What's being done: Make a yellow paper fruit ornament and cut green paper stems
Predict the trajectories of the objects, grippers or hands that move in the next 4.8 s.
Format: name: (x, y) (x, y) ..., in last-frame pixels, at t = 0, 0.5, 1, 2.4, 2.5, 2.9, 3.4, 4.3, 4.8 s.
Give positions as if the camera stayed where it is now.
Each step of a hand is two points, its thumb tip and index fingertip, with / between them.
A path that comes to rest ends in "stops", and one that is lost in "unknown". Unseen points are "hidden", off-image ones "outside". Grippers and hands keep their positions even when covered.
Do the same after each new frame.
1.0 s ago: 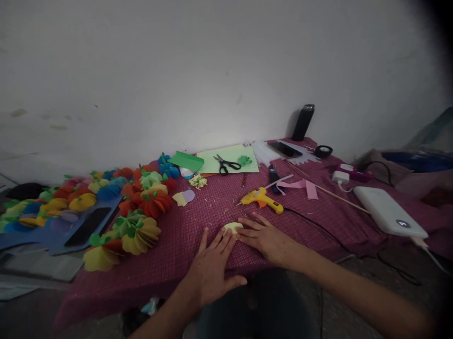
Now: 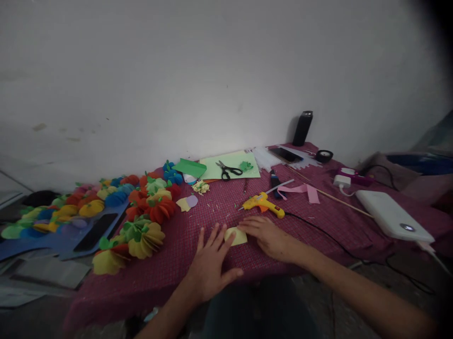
pale yellow folded paper ornament: (236, 236) (234, 235) (235, 242) (234, 232) (234, 228) (236, 224) (241, 227) (238, 221) (234, 222)
left hand: (239, 267)/(235, 232) (221, 242)/(216, 220) (231, 252)/(226, 223) (232, 231)/(233, 240) (232, 228)/(232, 237) (231, 218)/(235, 223) (238, 220)/(240, 223) (240, 227)/(242, 226) (239, 226)/(243, 233)
right hand: (255, 237)/(237, 230) (238, 235)/(240, 228) (246, 244)/(239, 227) (237, 233)/(237, 235) (237, 232)/(238, 235) (237, 221)/(239, 229) (242, 219)/(242, 228) (241, 225)/(244, 234) (240, 226)/(242, 235)

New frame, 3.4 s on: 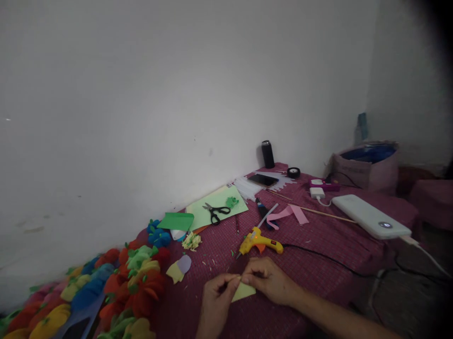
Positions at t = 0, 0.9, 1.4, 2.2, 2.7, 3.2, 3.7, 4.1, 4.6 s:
pale yellow folded paper ornament: (242, 290) (239, 281) (237, 284) (238, 284) (240, 284) (242, 290) (245, 299) stops
left hand: (238, 280)/(242, 281) (242, 290)/(245, 287) (241, 289)/(249, 295) (244, 293)/(250, 298) (239, 286)/(241, 299) (239, 285)/(242, 297) (241, 289)/(248, 296) stops
right hand: (242, 277)/(246, 288) (244, 285)/(251, 296) (242, 289)/(249, 299) (243, 292)/(247, 301) (244, 290)/(249, 303) (245, 282)/(256, 294) (246, 286)/(250, 294) stops

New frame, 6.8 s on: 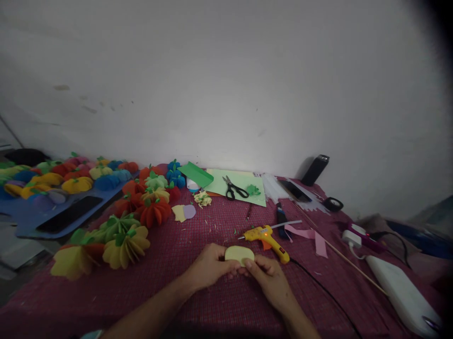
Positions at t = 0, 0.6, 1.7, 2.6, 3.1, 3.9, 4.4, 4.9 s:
pale yellow folded paper ornament: (239, 255) (240, 258) (242, 259) (241, 274) (240, 274) (242, 259) stops
left hand: (241, 265)/(242, 274) (241, 269)/(243, 277) (237, 260)/(231, 270) (240, 262)/(244, 269) (239, 261)/(242, 267) (236, 258)/(227, 270) (238, 266)/(232, 273) (237, 266)/(235, 273)

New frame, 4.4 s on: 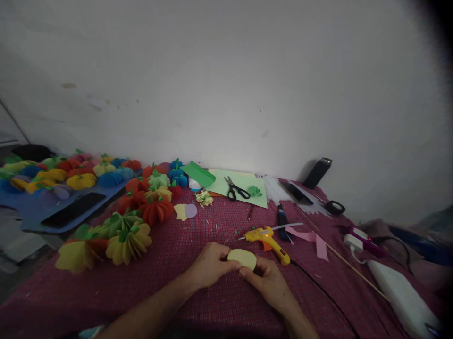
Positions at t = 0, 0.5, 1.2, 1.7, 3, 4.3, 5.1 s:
pale yellow folded paper ornament: (242, 259) (241, 258) (241, 261) (239, 272) (238, 261) (223, 262) (221, 267)
left hand: (239, 266)/(233, 272) (237, 266)/(235, 272) (238, 259)/(242, 261) (241, 262)/(244, 267) (231, 266)/(223, 276) (211, 243)/(225, 239) (215, 251)/(224, 242)
right hand: (242, 268)/(238, 269) (244, 266)/(240, 274) (245, 264)/(244, 270) (245, 263)/(242, 268) (243, 269)/(241, 270) (229, 278)/(226, 258) (222, 294)/(228, 258)

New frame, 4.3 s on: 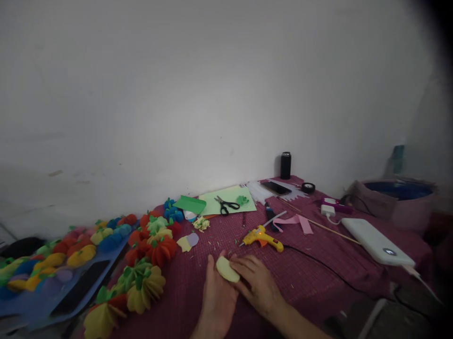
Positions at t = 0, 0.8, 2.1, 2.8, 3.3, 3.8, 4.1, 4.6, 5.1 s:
pale yellow folded paper ornament: (227, 269) (227, 274) (230, 267) (236, 274) (236, 274) (235, 275) (235, 274) (230, 273) (229, 272)
left hand: (213, 258)/(226, 251) (218, 262)/(224, 252) (222, 271)/(229, 262) (238, 291)/(226, 262) (236, 296)/(228, 269) (236, 292)/(229, 267) (230, 287)/(226, 271) (219, 282)/(223, 279) (222, 278)/(223, 276)
right hand: (235, 279)/(228, 264) (234, 296)/(230, 264) (241, 259)/(240, 269) (237, 270)/(234, 274) (239, 270)/(236, 272) (240, 272)/(237, 275) (240, 272)/(237, 273) (242, 272)/(239, 263) (243, 273)/(240, 261)

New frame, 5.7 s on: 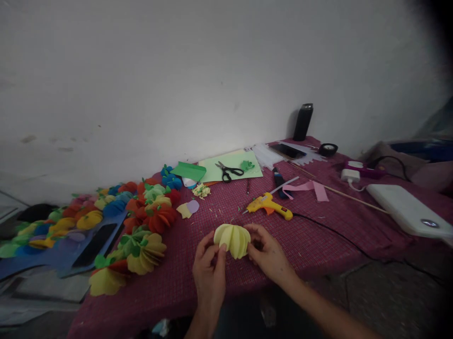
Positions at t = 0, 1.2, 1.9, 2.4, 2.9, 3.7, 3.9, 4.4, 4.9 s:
left hand: (223, 246)/(226, 248) (231, 254)/(227, 242) (225, 247)/(226, 247) (220, 248)/(223, 245) (224, 248)/(225, 246) (227, 247)/(226, 243) (225, 245)/(227, 247) (223, 247)/(228, 243) (229, 249)/(229, 244)

